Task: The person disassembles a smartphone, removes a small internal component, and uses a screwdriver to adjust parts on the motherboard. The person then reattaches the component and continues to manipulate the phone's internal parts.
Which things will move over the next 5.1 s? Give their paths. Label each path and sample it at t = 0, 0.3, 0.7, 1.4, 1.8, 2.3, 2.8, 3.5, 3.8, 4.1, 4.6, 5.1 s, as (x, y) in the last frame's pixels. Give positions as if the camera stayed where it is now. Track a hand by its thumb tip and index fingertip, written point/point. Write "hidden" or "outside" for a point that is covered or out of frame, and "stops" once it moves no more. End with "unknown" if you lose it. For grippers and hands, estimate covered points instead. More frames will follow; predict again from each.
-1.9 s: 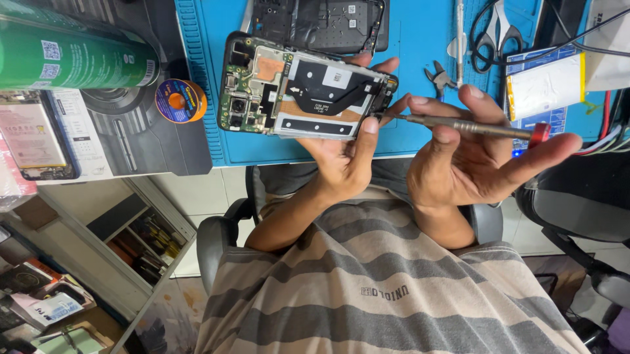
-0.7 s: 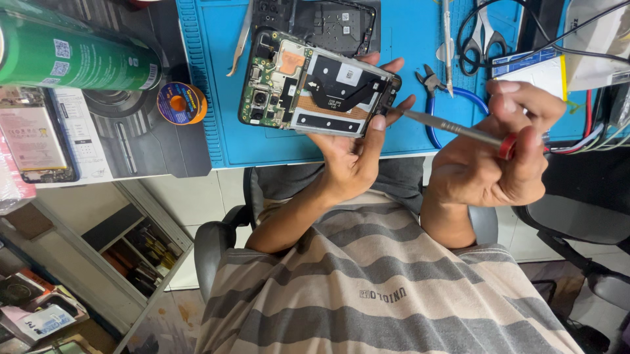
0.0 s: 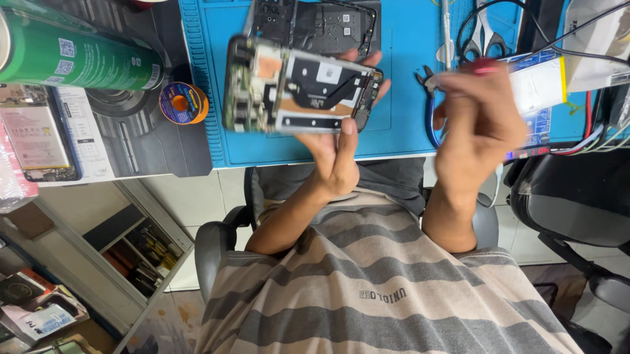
opened smartphone with exposed motherboard: (301, 88) (326, 131) (357, 150) (363, 161) (307, 141) (297, 146) (304, 123) (297, 165) (296, 164) (299, 161) (301, 157) (309, 145)
red-capped precision screwdriver: (477, 71) (411, 111) (407, 110) (406, 111) (425, 122) (437, 112) (446, 122) (447, 164) (447, 164) (446, 164) (445, 167) (474, 136)
small black phone speaker module: (367, 100) hidden hidden hidden (386, 118) (408, 136) (424, 139) (435, 153) (434, 154) (433, 154) (432, 152) (444, 161)
left hand: (352, 121)/(310, 67) (356, 158)/(365, 73) (362, 158)/(372, 89) (350, 147)/(353, 94) (359, 147)/(332, 86) (380, 155)/(333, 98) (330, 183)/(343, 85) (369, 219)/(354, 107) (366, 213)/(353, 104) (367, 208)/(353, 101) (369, 207)/(354, 98) (357, 218)/(369, 103)
right hand: (455, 85)/(449, 77) (367, 110)/(385, 98) (376, 109)/(386, 97) (375, 109)/(382, 97) (399, 109)/(402, 108) (430, 121)/(427, 128) (451, 120)/(442, 141) (461, 137)/(450, 154) (460, 140)/(449, 156) (459, 138)/(448, 157) (455, 138)/(447, 157) (468, 151)/(462, 164)

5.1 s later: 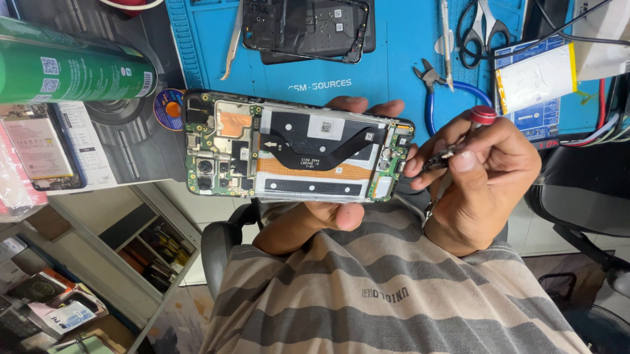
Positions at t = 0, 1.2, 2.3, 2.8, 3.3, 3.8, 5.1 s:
opened smartphone with exposed motherboard: (298, 148) (307, 194) (329, 98) (347, 109) (365, 160) (379, 183) (356, 243)
red-capped precision screwdriver: (471, 133) (473, 129) (491, 100) (541, 135) (616, 139) outside outside
small black phone speaker module: (440, 159) (443, 156) (455, 118) (488, 129) (538, 153) (563, 166) (532, 195)
left hand: (348, 221)/(360, 102) (362, 243)/(366, 124) (373, 196)/(386, 74) (398, 238)/(379, 75) (409, 277)/(506, 178) (367, 207)/(455, 124) (406, 341)/(344, 186)
right hand: (464, 149)/(460, 162) (466, 148)/(459, 159) (469, 124)/(475, 120) (496, 145)/(510, 122) (541, 167)/(562, 141) (579, 188)/(607, 150) (569, 214)/(576, 182)

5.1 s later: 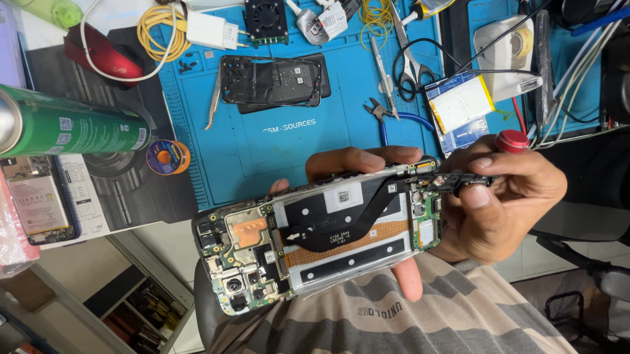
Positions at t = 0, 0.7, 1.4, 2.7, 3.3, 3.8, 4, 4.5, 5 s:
opened smartphone with exposed motherboard: (320, 234) (313, 227) (267, 217) (178, 183) (206, 237) (218, 310) (225, 317) (239, 296) (235, 268)
red-capped precision screwdriver: (508, 146) (506, 148) (445, 160) (306, 142) (359, 150) (367, 135) (372, 126) (388, 117) (419, 140)
small black phone speaker module: (453, 182) (445, 178) (364, 165) (250, 148) (304, 164) (327, 166) (336, 162) (354, 157) (342, 166)
left hand: (380, 328)/(300, 180) (279, 264)/(342, 165) (210, 253)/(286, 148) (256, 228)/(181, 145) (304, 256)/(233, 150) (162, 325)/(215, 232) (177, 328)/(213, 235) (212, 304)/(238, 219) (186, 282)/(268, 163)
right hand: (478, 189)/(482, 167) (466, 188)/(473, 170) (375, 166)/(404, 167) (265, 151)/(265, 144) (306, 171)/(329, 154) (326, 177)/(344, 156) (338, 174)/(355, 147) (358, 167)/(376, 139) (354, 168)/(381, 154)

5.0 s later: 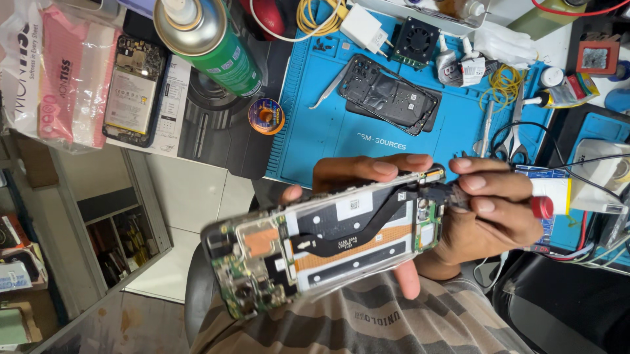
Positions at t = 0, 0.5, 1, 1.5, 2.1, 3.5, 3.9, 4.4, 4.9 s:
opened smartphone with exposed motherboard: (327, 239) (326, 198) (325, 201) (327, 223) (350, 247) (389, 248) (397, 236) (387, 241) (380, 243)
red-capped precision screwdriver: (535, 206) (519, 218) (509, 227) (546, 204) (502, 241) (510, 198) (502, 174) (504, 170) (509, 168)
small black phone speaker module: (440, 194) (427, 197) (424, 178) (460, 183) (422, 185) (427, 172) (429, 165) (437, 169) (447, 165)
left hand: (303, 234)/(380, 159) (344, 299)/(330, 115) (298, 271)/(371, 171) (312, 252)/(347, 157) (296, 225)/(366, 174) (359, 208)/(384, 154) (371, 184)/(379, 144) (358, 177)/(383, 143) (352, 174)/(392, 146)
right hand: (456, 201)/(483, 201) (440, 214)/(462, 205) (434, 186)/(448, 191) (459, 186)/(486, 181) (416, 214)/(442, 203) (434, 195)/(444, 181) (440, 183)/(441, 154) (458, 180)/(447, 155) (471, 182)/(458, 153)

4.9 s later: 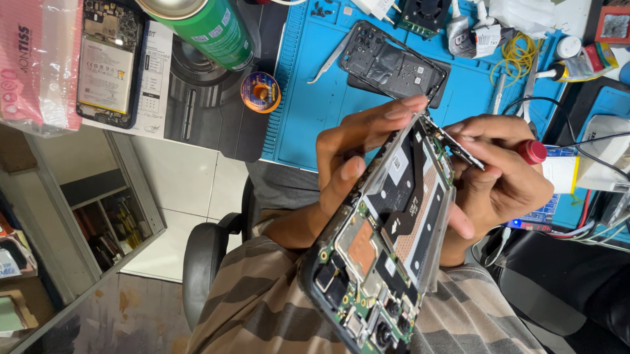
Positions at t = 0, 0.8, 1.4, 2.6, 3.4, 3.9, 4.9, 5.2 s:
opened smartphone with exposed motherboard: (384, 236) (361, 156) (371, 186) (370, 142) (360, 144) (360, 142) (392, 135) (392, 135)
red-capped precision screwdriver: (530, 152) (505, 169) (520, 175) (515, 172) (571, 154) (558, 153) (542, 208) (537, 205)
small black phone speaker module: (459, 148) (501, 138) (520, 147) (504, 147) (490, 157) (479, 152) (493, 166) (492, 175)
left hand: (354, 161)/(397, 128) (400, 225)/(376, 106) (414, 260)/(463, 204) (388, 182)/(399, 147) (346, 174)/(324, 110) (343, 173)/(329, 113) (454, 191)/(459, 172) (458, 193)/(467, 176)
right hand: (486, 169)/(471, 134) (555, 143)/(504, 138) (576, 154)/(523, 145) (558, 148)/(505, 148) (540, 154)/(507, 150) (528, 153)/(498, 143) (463, 202)/(481, 182) (460, 201)/(474, 189)

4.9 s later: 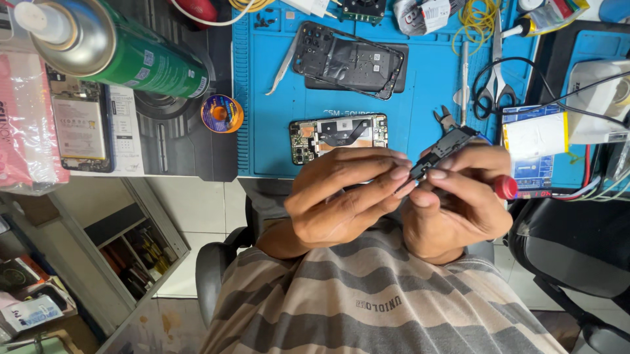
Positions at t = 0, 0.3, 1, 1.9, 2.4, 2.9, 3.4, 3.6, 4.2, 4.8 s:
red-capped precision screwdriver: (500, 187) (499, 184) (507, 182) (499, 155) (510, 161) (499, 173) (483, 154) (483, 154) (483, 155) (505, 158)
small black phone speaker module: (442, 152) (446, 161) (435, 164) (431, 153) (429, 153) (431, 157) (431, 160) (431, 160) (426, 156) (441, 155)
left hand: (410, 183)/(400, 167) (415, 184)/(408, 170) (417, 195)/(405, 173) (424, 190)/(407, 167) (419, 192)/(406, 168) (435, 204)/(422, 184) (430, 208)/(423, 187) (433, 208)/(423, 187) (439, 203)/(421, 182) (426, 198)/(414, 170)
right hand: (417, 194)/(439, 168) (420, 191)/(437, 175) (432, 183)/(438, 169) (431, 169)/(439, 161) (415, 170)/(433, 160) (426, 180)/(442, 170) (430, 202)/(438, 175) (432, 199)/(439, 174) (424, 191)/(437, 176) (422, 177)/(444, 165)

